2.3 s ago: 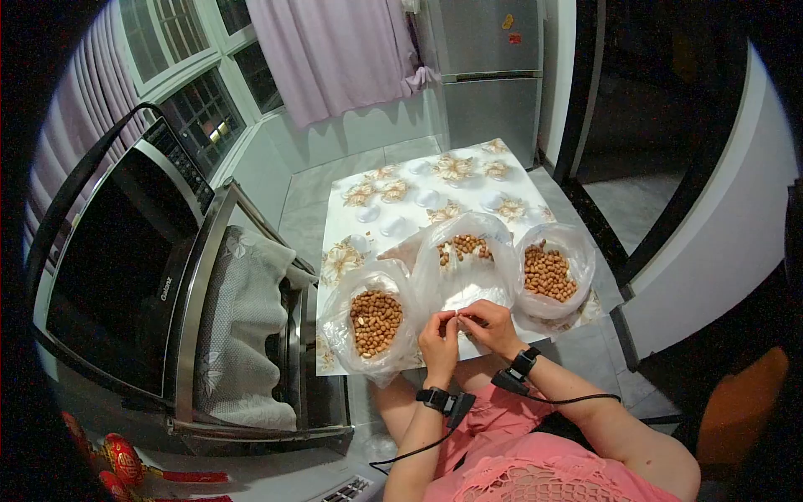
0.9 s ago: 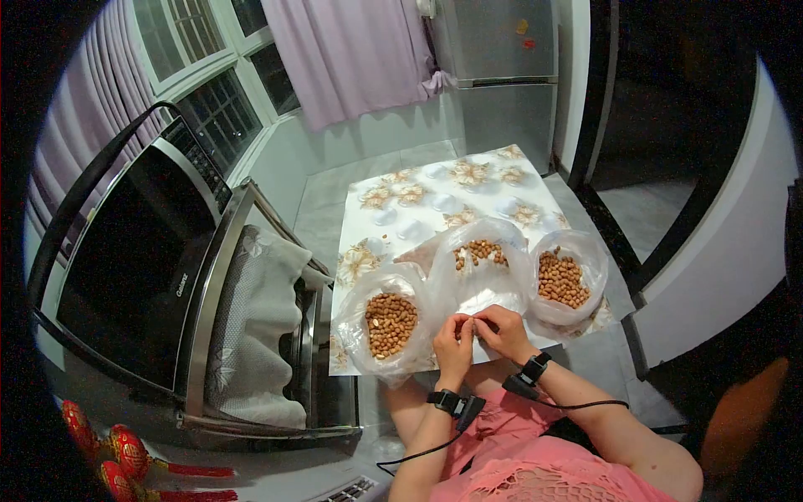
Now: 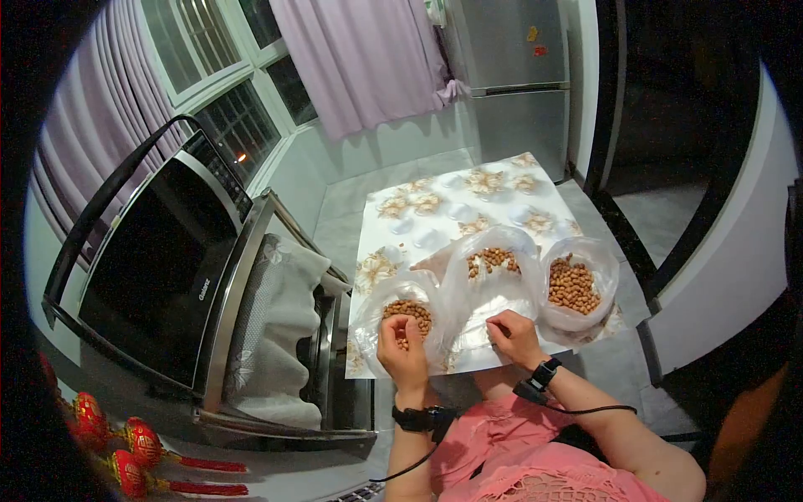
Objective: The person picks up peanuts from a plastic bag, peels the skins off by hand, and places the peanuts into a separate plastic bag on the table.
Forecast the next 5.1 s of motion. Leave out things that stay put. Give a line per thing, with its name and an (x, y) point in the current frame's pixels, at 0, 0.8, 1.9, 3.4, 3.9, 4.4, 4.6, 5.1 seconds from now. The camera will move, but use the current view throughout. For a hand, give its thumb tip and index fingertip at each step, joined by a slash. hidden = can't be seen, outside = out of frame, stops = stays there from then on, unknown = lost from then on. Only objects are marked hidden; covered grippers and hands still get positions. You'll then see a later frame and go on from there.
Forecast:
handful of peanuts: hidden hidden hidden hidden (483, 262) (478, 299) (481, 307) (481, 307)
left hand: (413, 321)/(405, 319) (480, 329)/(477, 331) (478, 334)/(476, 341) (462, 329)/(465, 329) (464, 330)/(464, 328) (465, 332)/(467, 329) (465, 332)/(467, 329) (473, 333)/(472, 331)
right hand: (491, 326)/(491, 322) (490, 327)/(490, 323) (489, 329)/(489, 326) (446, 289)/(443, 276) (458, 290)/(457, 281) (478, 332)/(477, 323) (486, 332)/(482, 318) (497, 325)/(496, 310)

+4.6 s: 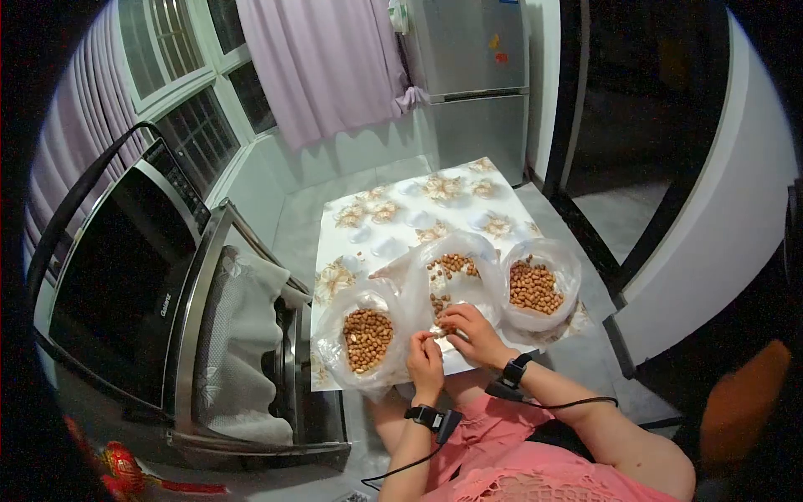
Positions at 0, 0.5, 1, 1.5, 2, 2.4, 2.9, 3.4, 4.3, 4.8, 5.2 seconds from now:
left hand: (428, 338)/(430, 335) (436, 339)/(435, 336) (436, 341)/(437, 338) (438, 342)/(438, 338) (439, 343)/(440, 339) (440, 343)/(440, 339) (443, 342)/(441, 336) (448, 341)/(443, 336) (434, 346)/(428, 342) (436, 353)/(429, 345) (446, 340)/(444, 332)
right hand: (449, 337)/(445, 323) (460, 330)/(458, 315) (461, 329)/(461, 316) (459, 329)/(461, 320) (454, 334)/(456, 324) (453, 334)/(457, 324) (451, 335)/(458, 328) (451, 340)/(453, 335) (459, 328)/(462, 324) stops

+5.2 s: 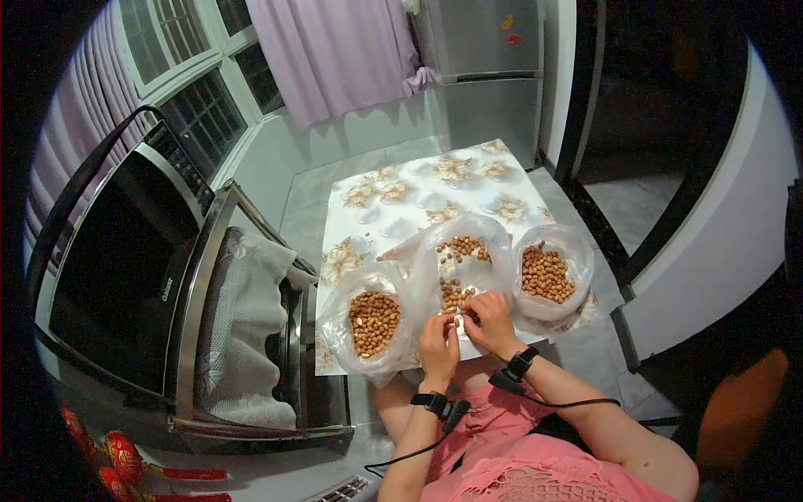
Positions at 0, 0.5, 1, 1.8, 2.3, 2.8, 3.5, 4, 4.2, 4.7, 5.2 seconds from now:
right hand: (466, 316)/(467, 309) (460, 325)/(461, 307) (461, 326)/(459, 313) (458, 330)/(456, 318) (459, 331)/(455, 320) (459, 330)/(456, 320) (457, 330)/(457, 320) (458, 330)/(455, 321) (459, 330)/(456, 320) stops

